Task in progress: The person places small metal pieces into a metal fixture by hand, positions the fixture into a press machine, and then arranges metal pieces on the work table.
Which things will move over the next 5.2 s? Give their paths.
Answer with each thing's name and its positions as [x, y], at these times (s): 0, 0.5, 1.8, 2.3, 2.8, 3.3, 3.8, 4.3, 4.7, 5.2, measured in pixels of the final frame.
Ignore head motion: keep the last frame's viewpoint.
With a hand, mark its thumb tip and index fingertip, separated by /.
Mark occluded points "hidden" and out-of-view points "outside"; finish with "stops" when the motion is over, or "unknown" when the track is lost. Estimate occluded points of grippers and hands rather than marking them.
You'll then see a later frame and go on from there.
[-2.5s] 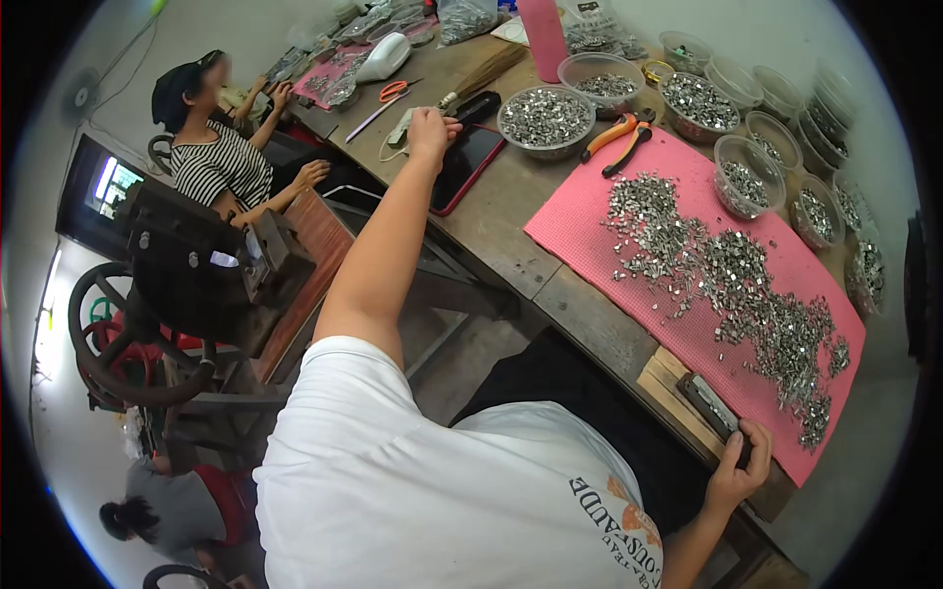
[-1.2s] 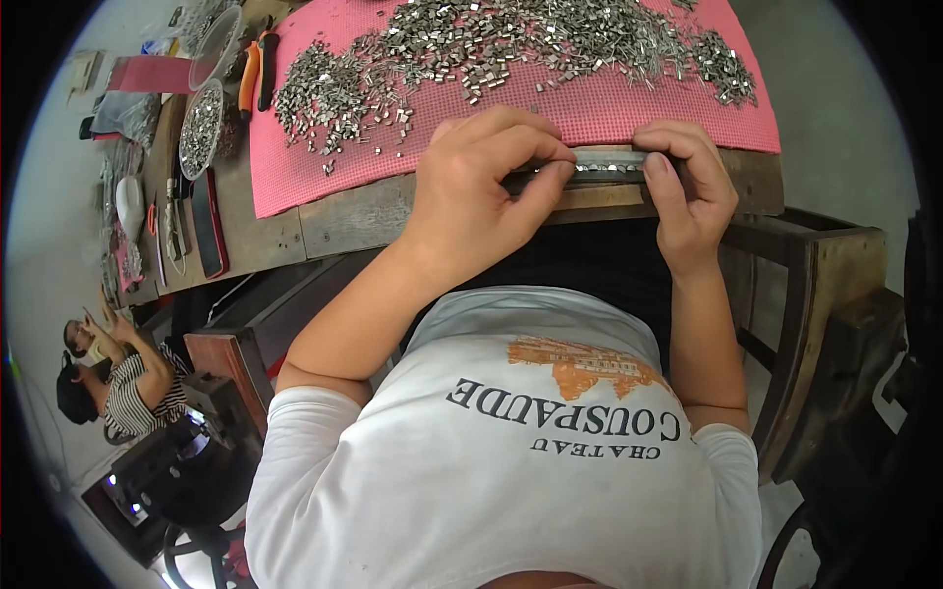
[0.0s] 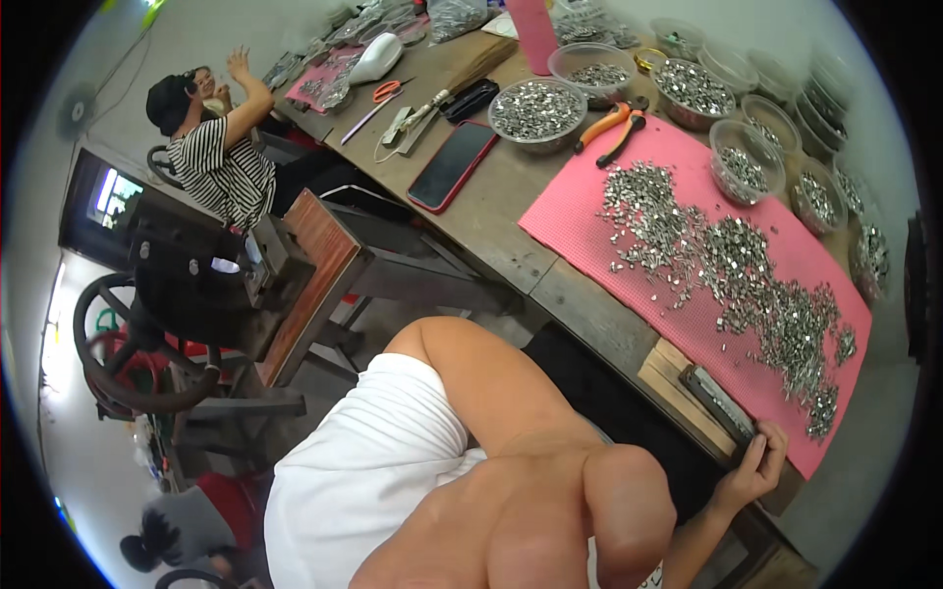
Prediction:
left hand: outside outside [478, 373]/[230, 241] [606, 178]/[541, 211] [548, 139]/[481, 182] [670, 344]/[643, 346] [648, 334]/[654, 323] [474, 183]/[469, 167] [451, 148]/[442, 132] [523, 175]/[525, 159]
right hand: [760, 440]/[759, 428] [772, 438]/[771, 426] [788, 438]/[802, 415] unknown

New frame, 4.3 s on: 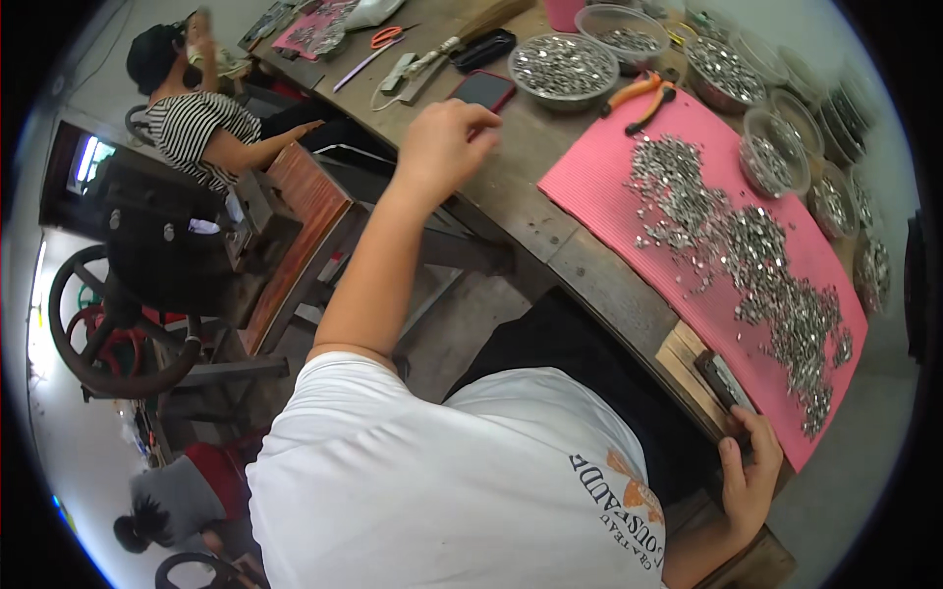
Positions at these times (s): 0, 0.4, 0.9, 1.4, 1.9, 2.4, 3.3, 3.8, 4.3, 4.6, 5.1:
left hand: [498, 137]/[494, 119] [474, 97]/[464, 79] [560, 135]/[566, 118] [623, 208]/[635, 202] [603, 214]/[607, 202] [606, 223]/[608, 210] [678, 245]/[681, 238] [688, 256]/[705, 246] [686, 284]/[691, 274] [679, 287]/[685, 281] [680, 288]/[685, 282]
right hand: [729, 447]/[739, 417] [737, 441]/[745, 411] [749, 431]/[757, 408] [749, 439]/[758, 418] [746, 457]/[757, 435] [742, 451]/[755, 432] [746, 454]/[758, 440] [748, 457]/[759, 444] [753, 451]/[764, 440] [769, 440]/[779, 433] [774, 409]/[779, 394]

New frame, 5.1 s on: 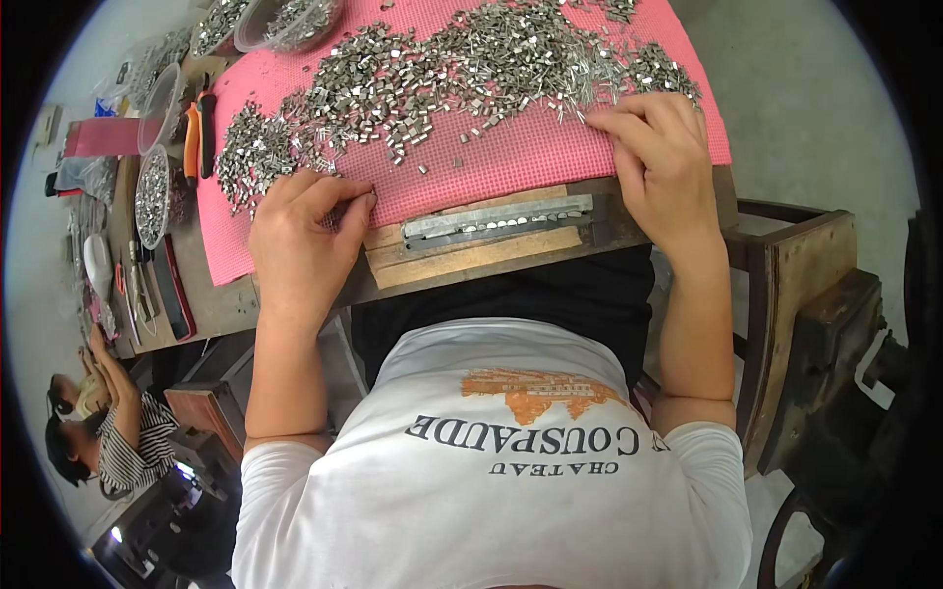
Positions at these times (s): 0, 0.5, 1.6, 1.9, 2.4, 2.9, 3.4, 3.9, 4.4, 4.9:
long dark metal fixture: [497, 222] [497, 222] [497, 222] [497, 222] [497, 222] [539, 212] [562, 206] [566, 210] [574, 214] [531, 212]
left hand: [361, 200]/[356, 191] [430, 181]/[423, 178] [438, 160]/[435, 163] [441, 158]/[437, 162] [417, 190]/[411, 178] [506, 206]/[508, 197] [532, 206]/[536, 197] [529, 218]/[540, 203] [533, 223]/[545, 206] [560, 347]/[595, 303]
right hand: [620, 135]/[601, 119] [652, 113]/[649, 99] [663, 97]/[669, 90] [659, 94]/[665, 86] [655, 118]/[653, 113] [612, 202]/[610, 193] [590, 205]/[595, 197] [592, 209]/[595, 199] [589, 206]/[590, 191] [591, 229]/[591, 192]

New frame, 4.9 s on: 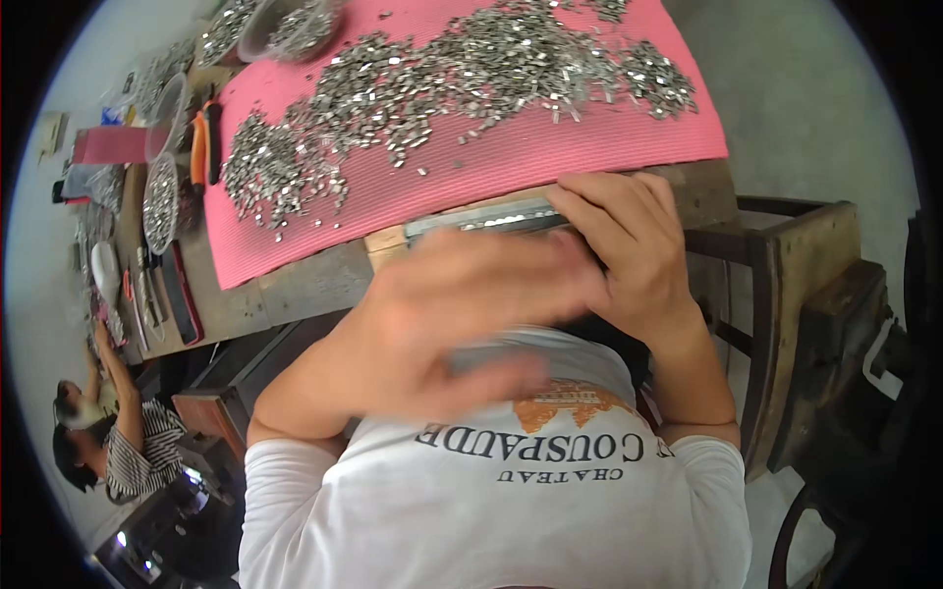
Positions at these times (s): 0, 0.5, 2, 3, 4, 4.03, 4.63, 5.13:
long dark metal fixture: [494, 222] [494, 222] [494, 222] [541, 202] [540, 203] [539, 202] [519, 207] [499, 187]
left hand: [524, 351]/[555, 305] [637, 564]/[699, 529] [506, 151]/[505, 142] [516, 215]/[520, 202] [507, 227]/[521, 205] [505, 226]/[521, 201] [493, 221]/[506, 188] [478, 209]/[478, 138]
right hand: [566, 231]/[559, 193] [621, 131]/[580, 102] [589, 121]/[584, 113] [567, 203]/[567, 193] [567, 217]/[557, 192] [570, 217]/[557, 191] [455, 507]/[451, 499] [431, 472]/[433, 459]

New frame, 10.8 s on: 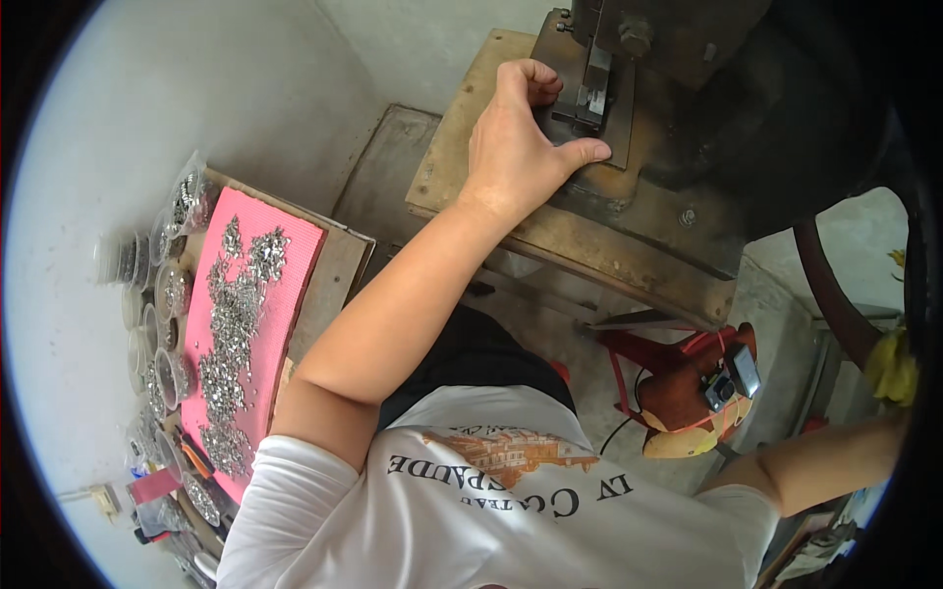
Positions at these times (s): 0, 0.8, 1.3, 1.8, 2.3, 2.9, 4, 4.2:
long dark metal fixture: [588, 88] [491, 129] [246, 538] [197, 503] [232, 458] [240, 457] stops
left hand: [609, 154]/[549, 80] [569, 123]/[509, 82] [310, 328]/[294, 279] [273, 390]/[208, 390] [306, 352]/[280, 335] [274, 429]/[255, 424] [265, 427]/[245, 428] [280, 398]/[244, 390]

